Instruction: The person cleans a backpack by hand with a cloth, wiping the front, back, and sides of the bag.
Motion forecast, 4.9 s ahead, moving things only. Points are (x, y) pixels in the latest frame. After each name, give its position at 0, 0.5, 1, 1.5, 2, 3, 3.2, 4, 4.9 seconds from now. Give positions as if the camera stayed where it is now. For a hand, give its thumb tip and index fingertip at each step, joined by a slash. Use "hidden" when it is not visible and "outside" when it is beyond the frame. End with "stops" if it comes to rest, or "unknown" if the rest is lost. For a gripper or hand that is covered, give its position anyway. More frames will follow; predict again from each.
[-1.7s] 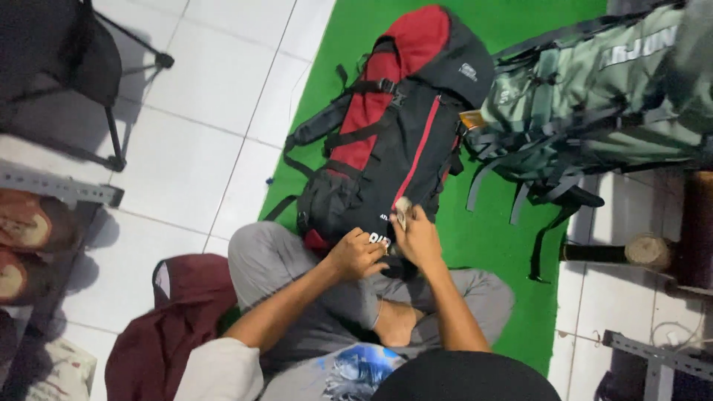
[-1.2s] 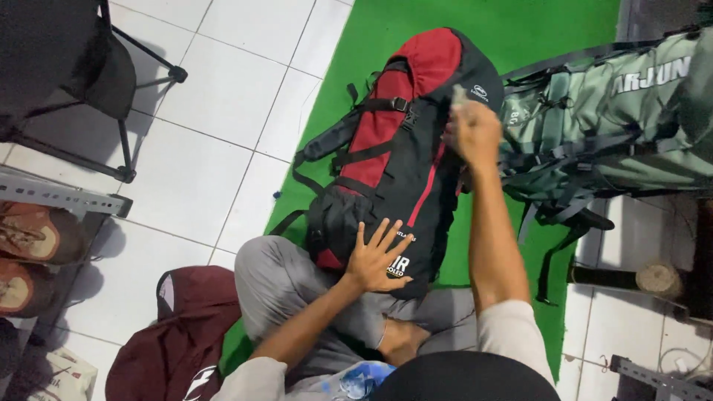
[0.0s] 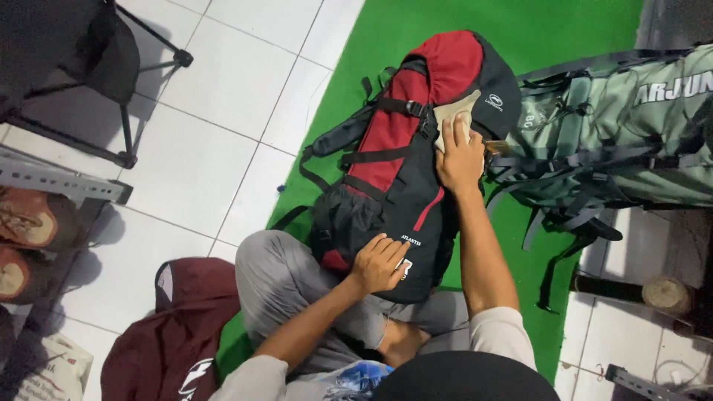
red and black backpack: (410, 165) (417, 167) (421, 167) (426, 171) (423, 169) (426, 162) (432, 163) (423, 167) (448, 166)
beige cloth: (455, 117) (436, 181) (478, 207) (476, 267) (472, 295) (414, 190) (402, 211) (457, 145) (429, 280)
left hand: (411, 262)/(411, 242) (408, 267)/(408, 249) (397, 252)/(394, 248) (402, 241)/(403, 240) (396, 243)/(394, 241) (403, 256)/(399, 255) (405, 260)/(399, 261) (401, 260)/(395, 265) (428, 267)/(421, 262)
right hand: (437, 150)/(445, 119) (459, 190)/(437, 181) (531, 202)/(505, 179) (522, 264)/(507, 242) (511, 295)/(498, 272) (405, 205)/(400, 187) (394, 243)/(387, 215) (428, 176)/(432, 137) (451, 289)/(444, 272)

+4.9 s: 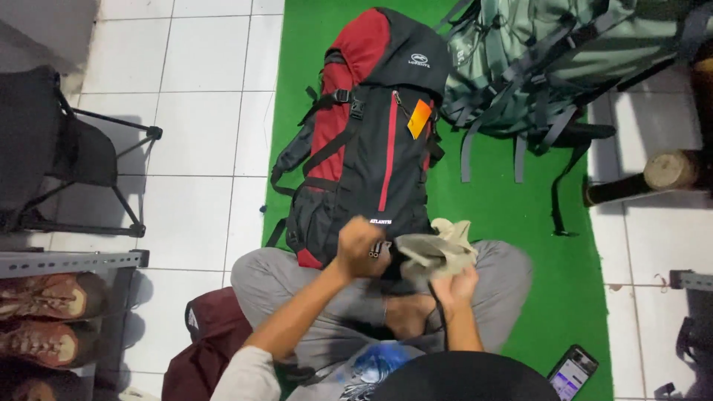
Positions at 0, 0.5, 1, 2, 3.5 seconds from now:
red and black backpack: (371, 139) (374, 150) (385, 150) (379, 153) (381, 146)
beige cloth: (437, 251) (433, 262) (503, 136) (388, 242) (437, 231)
left hand: (388, 240)/(382, 238) (414, 126)/(416, 98) (354, 107)/(358, 88) (342, 109)/(355, 94) (322, 214)/(301, 204)
right hand: (460, 253)/(450, 238) (451, 274)/(448, 264) (464, 165)/(472, 148) (412, 254)/(401, 246) (442, 208)/(429, 210)

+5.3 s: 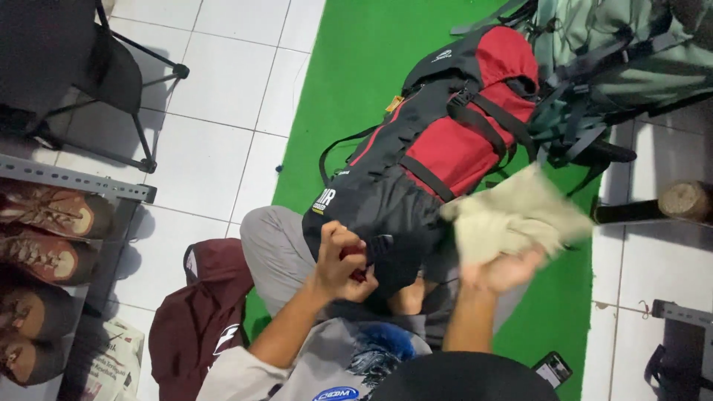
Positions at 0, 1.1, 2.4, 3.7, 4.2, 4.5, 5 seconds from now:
red and black backpack: (423, 156) (436, 162) (402, 129) (405, 143) (407, 135) (400, 144) (409, 141)
beige cloth: (515, 218) (413, 211) (440, 127) (476, 149) (408, 165) (483, 135) (384, 163)
left hand: (376, 266)/(361, 257) (385, 274)/(365, 268) (335, 210)/(324, 177) (333, 210)/(322, 188) (333, 210)/(319, 186) (335, 215)/(320, 191) (306, 209)/(302, 190)
right hand: (510, 228)/(503, 200) (425, 222)/(417, 211) (411, 159)/(416, 123) (441, 174)/(466, 144) (427, 175)/(428, 160) (451, 180)/(463, 170) (410, 188)/(406, 175)

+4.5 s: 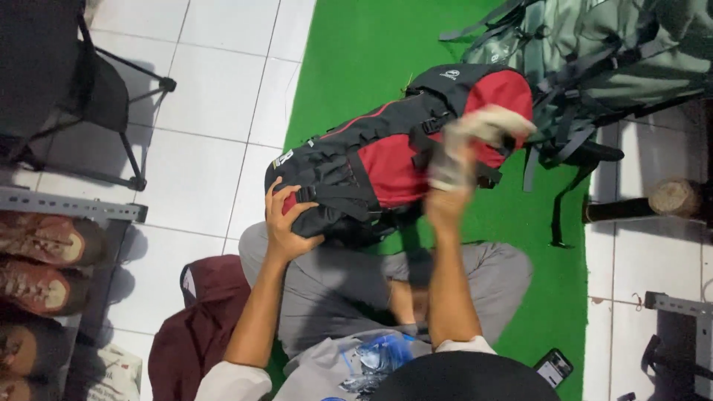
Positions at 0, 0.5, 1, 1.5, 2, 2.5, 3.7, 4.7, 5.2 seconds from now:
red and black backpack: (396, 156) (404, 152) (383, 159) (393, 153) (401, 179) (407, 183) (381, 188) (374, 183) (375, 181)
beige cloth: (474, 143) (377, 172) (446, 136) (457, 126) (540, 230) (523, 255) (466, 201) (450, 207) (460, 231)
left hand: (332, 229)/(317, 205) (302, 224)/(298, 205) (275, 186)/(268, 160) (413, 190)/(423, 137) (401, 216)/(425, 203) (464, 195)/(480, 161) (429, 163)/(432, 146) (435, 166)/(433, 152) (436, 168)/(435, 155)
right hand: (444, 187)/(456, 178) (404, 197)/(400, 184) (441, 158)/(453, 132) (435, 158)/(441, 120) (555, 243)/(557, 227) (499, 250)/(533, 245) (451, 229)/(459, 201) (430, 220)/(442, 191) (469, 239)/(471, 231)

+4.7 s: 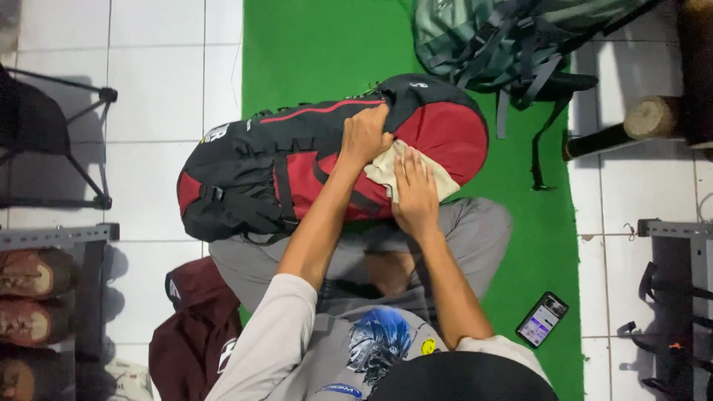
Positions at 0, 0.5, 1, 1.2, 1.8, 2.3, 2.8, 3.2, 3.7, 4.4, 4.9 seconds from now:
red and black backpack: (332, 162) (334, 159) (328, 160) (325, 160) (329, 162) (333, 166) (340, 175) (336, 169) (340, 166) (333, 172) (333, 171)
beige cloth: (410, 172) (425, 194) (403, 176) (401, 192) (406, 172) (492, 199) (530, 210) (436, 138) (526, 175) (431, 178) (436, 133)
left hand: (391, 131)/(384, 117) (393, 134)/(388, 120) (388, 128)/(383, 118) (386, 131)/(382, 119) (386, 129)/(379, 121) (394, 144)/(394, 128) (406, 142)/(394, 138) (378, 140)/(382, 135) (390, 140)/(381, 133) (396, 106)/(407, 113) (391, 110)/(400, 112)
right hand: (393, 188)/(398, 156) (434, 200)/(436, 191) (403, 212)/(395, 182) (420, 224)/(415, 204) (398, 209)/(394, 172) (512, 225)/(502, 203) (519, 214)/(523, 203) (407, 157)/(430, 144) (505, 185)/(521, 169) (454, 194)/(453, 181) (415, 152)/(437, 129)

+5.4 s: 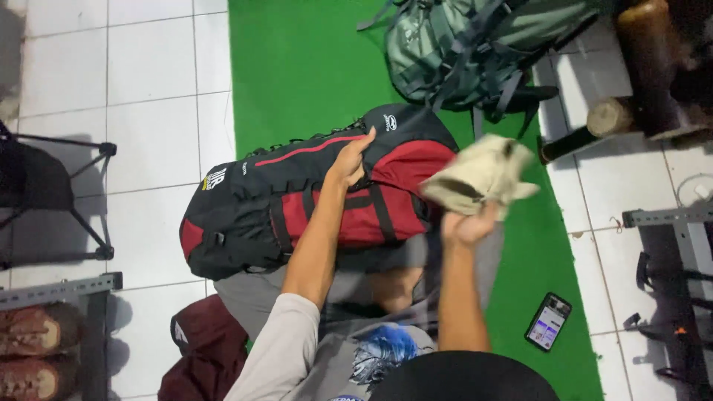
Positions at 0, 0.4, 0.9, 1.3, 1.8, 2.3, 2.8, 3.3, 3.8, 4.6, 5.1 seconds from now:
red and black backpack: (319, 195) (323, 196) (310, 214) (300, 198) (306, 208) (313, 196) (319, 193) (325, 199) (324, 189) (333, 191) (332, 195)
beige cloth: (481, 177) (424, 162) (428, 172) (448, 184) (418, 159) (461, 181) (432, 176) (436, 183) (434, 197) (445, 200) (406, 163)
left hand: (375, 127)/(389, 135) (376, 136)/(387, 143) (371, 145)/(382, 153) (362, 134)/(376, 138) (364, 137)/(371, 149) (374, 132)/(380, 145) (381, 141)/(386, 142) (390, 144)/(382, 149) (390, 147)/(385, 149) (372, 129)/(376, 152) (363, 131)/(367, 149)
right hand: (488, 198)/(488, 178) (403, 181)/(425, 150) (415, 178)/(415, 170) (439, 201)/(424, 188) (410, 175)/(403, 164) (477, 190)/(471, 181) (424, 192)/(413, 180) (442, 190)/(435, 180) (431, 203)/(425, 194) (444, 210)/(440, 203) (397, 186)/(389, 175)

